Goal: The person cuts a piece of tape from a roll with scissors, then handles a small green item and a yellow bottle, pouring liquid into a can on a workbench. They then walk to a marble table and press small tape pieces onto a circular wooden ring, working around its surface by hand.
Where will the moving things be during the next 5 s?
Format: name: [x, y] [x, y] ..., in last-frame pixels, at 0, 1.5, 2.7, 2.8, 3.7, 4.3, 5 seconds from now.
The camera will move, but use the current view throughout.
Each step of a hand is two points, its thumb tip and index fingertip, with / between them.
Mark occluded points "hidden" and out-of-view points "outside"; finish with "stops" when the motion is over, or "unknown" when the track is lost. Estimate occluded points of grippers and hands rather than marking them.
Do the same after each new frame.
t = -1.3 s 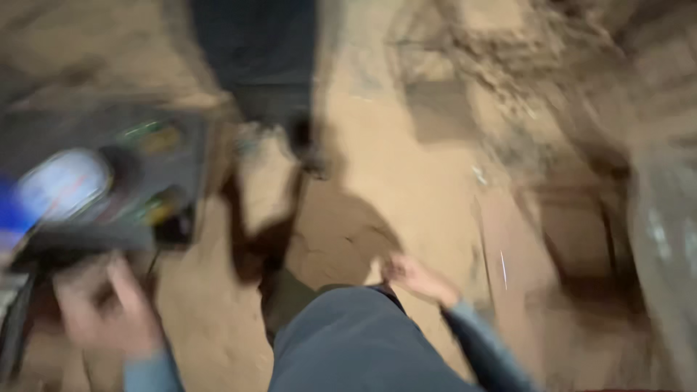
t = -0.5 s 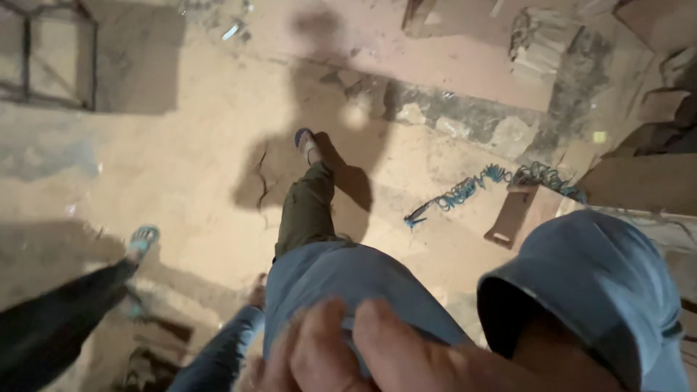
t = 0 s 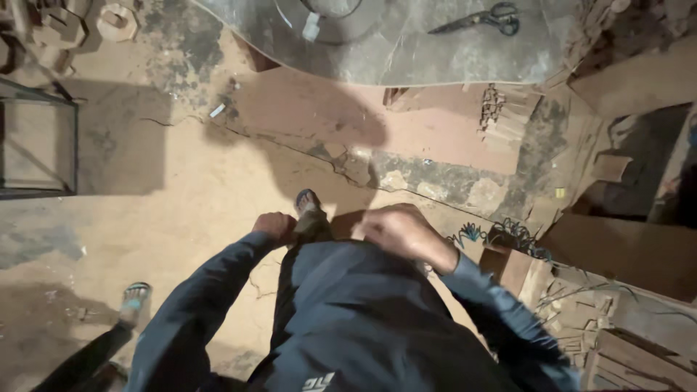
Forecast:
brown ring-shaped roll of edge banding: [318, 11] [318, 11] [340, 32] [340, 36] [340, 28] stops
small white tape piece: hidden outside outside outside [310, 13] [304, 19] hidden
left hand: [304, 235]/[293, 230] [298, 18]/[302, 20] [341, 64]/[333, 70] [342, 65]/[337, 70] [335, 63]/[335, 68] [334, 61]/[336, 66] [325, 56]/[336, 72]
right hand: [366, 232]/[380, 229] outside [333, 35]/[332, 29] [328, 36]/[327, 30] [323, 39]/[324, 36] [318, 41]/[322, 38] [327, 75]/[324, 67]

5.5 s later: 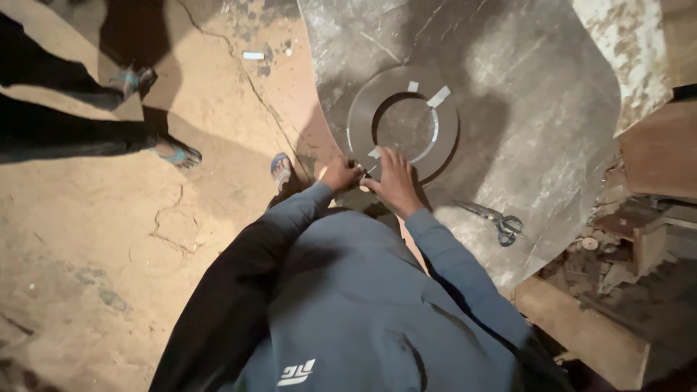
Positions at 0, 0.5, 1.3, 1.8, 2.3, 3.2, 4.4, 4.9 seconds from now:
brown ring-shaped roll of edge banding: [402, 124] [391, 136] [433, 136] [450, 132] [462, 132] [442, 117] [334, 108] [356, 122]
small white tape piece: hidden hidden [434, 176] [476, 171] [501, 151] [444, 158] [299, 165] hidden
left hand: [373, 163]/[366, 170] [363, 164]/[355, 169] [419, 147]/[419, 150] [464, 135]/[464, 138] [455, 133]/[450, 137] [445, 129]/[441, 133] outside [324, 125]/[321, 98]
right hand: [356, 180]/[374, 138] [365, 178]/[371, 142] [438, 166]/[433, 135] [465, 119]/[468, 100] [489, 112]/[499, 99] [465, 105]/[443, 98] [302, 109]/[325, 62] [329, 128]/[320, 108]

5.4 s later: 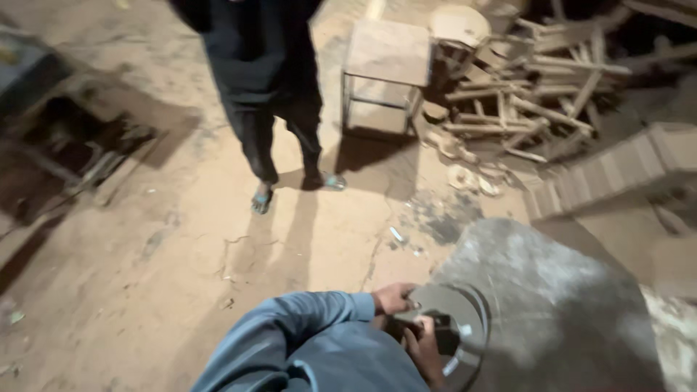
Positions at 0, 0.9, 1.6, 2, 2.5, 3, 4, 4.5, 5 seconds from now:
brown ring-shaped roll of edge banding: [438, 335] [424, 278] [427, 316] [414, 340] [416, 391] [432, 373] [440, 341] stops
small white tape piece: hidden hidden [435, 323] [478, 391] outside outside hidden [499, 358] [449, 337]
left hand: [428, 308]/[432, 292] [415, 299]/[406, 285] [420, 291]/[414, 285] [426, 294]/[422, 286] [429, 364]/[421, 372] [453, 363]/[434, 370] unknown
right hand: [400, 317]/[408, 306] [368, 290]/[373, 284] [439, 311]/[447, 312] [489, 368]/[506, 373] outside [439, 363]/[444, 347] unknown

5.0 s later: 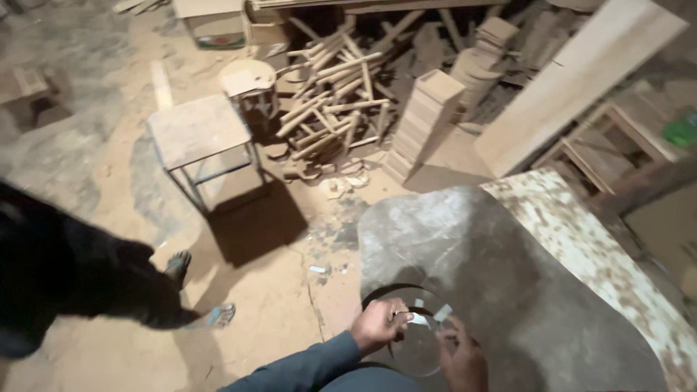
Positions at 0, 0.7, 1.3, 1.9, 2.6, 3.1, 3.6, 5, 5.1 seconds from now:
brown ring-shaped roll of edge banding: [412, 332] [425, 345] [424, 369] [431, 373] [424, 365] [416, 346] [411, 345] [417, 360] [415, 360]
small white tape piece: [417, 319] [360, 306] [316, 296] stops
left hand: [410, 317]/[405, 320] [251, 283]/[252, 281] [345, 338]/[344, 331] [364, 354]/[358, 356] [377, 382]/[376, 384] [421, 381]/[417, 383] [439, 388]/[429, 391] [381, 334]/[379, 340] [375, 331]/[373, 339]
right hand: [432, 337]/[445, 316] [354, 349]/[383, 314] [354, 366]/[373, 330] [363, 368]/[372, 351] outside outside outside outside outside

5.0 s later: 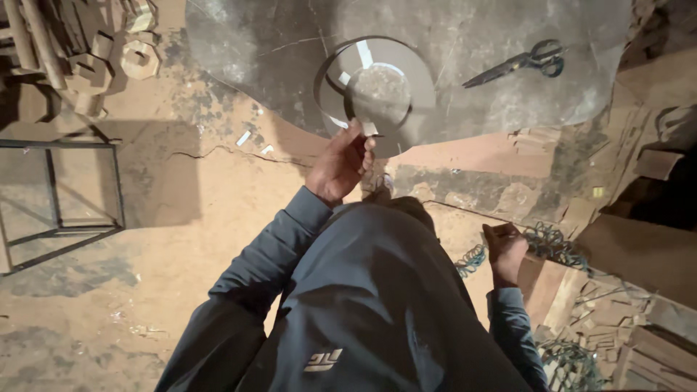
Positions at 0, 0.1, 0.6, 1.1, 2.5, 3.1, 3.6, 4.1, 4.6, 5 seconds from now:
brown ring-shaped roll of edge banding: [379, 94] [375, 95] [368, 101] [372, 100] [378, 101] [375, 97] [367, 96] [382, 89] [417, 43] [395, 70]
left hand: [354, 126]/[357, 131] [347, 130]/[353, 137] [342, 167]/[360, 162] [355, 176]/[362, 183] [365, 176]/[373, 182] [361, 185]/[360, 176] [353, 160]/[349, 148] [383, 46]/[389, 37] [434, 54]/[430, 30] [435, 78]/[432, 45]
right hand: [483, 223]/[492, 227] [480, 228]/[489, 231] [511, 221]/[511, 218] [462, 209]/[463, 208] [376, 196]/[382, 192] [387, 188]/[390, 182] [347, 127]/[345, 106] [379, 0]/outside [459, 14]/outside [451, 33]/[440, 32]

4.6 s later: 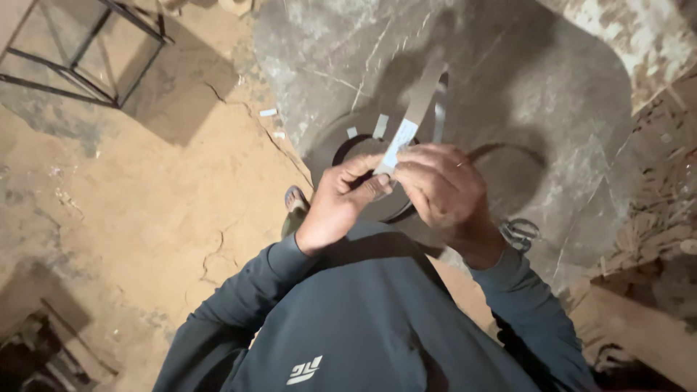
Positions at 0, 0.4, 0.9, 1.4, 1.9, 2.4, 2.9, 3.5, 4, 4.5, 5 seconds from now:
brown ring-shaped roll of edge banding: [368, 166] [335, 172] [330, 172] stops
left hand: [385, 181]/[395, 162] [365, 200]/[380, 175] [362, 198]/[367, 185] [357, 204]/[372, 190] [355, 209]/[367, 204] [356, 216]/[365, 213] [357, 209]/[369, 204] [359, 210]/[370, 204] [357, 212]/[368, 208] [354, 218]/[369, 206] [355, 218]/[367, 209]
right hand: [401, 171]/[405, 165] [385, 180]/[371, 174] [366, 189]/[355, 180] [357, 190]/[355, 186] [363, 196]/[357, 194] [367, 207]/[366, 204] [364, 214]/[362, 209] [365, 213]/[376, 215] [375, 203]/[381, 190] [367, 207]/[368, 208] [369, 195]/[392, 198]

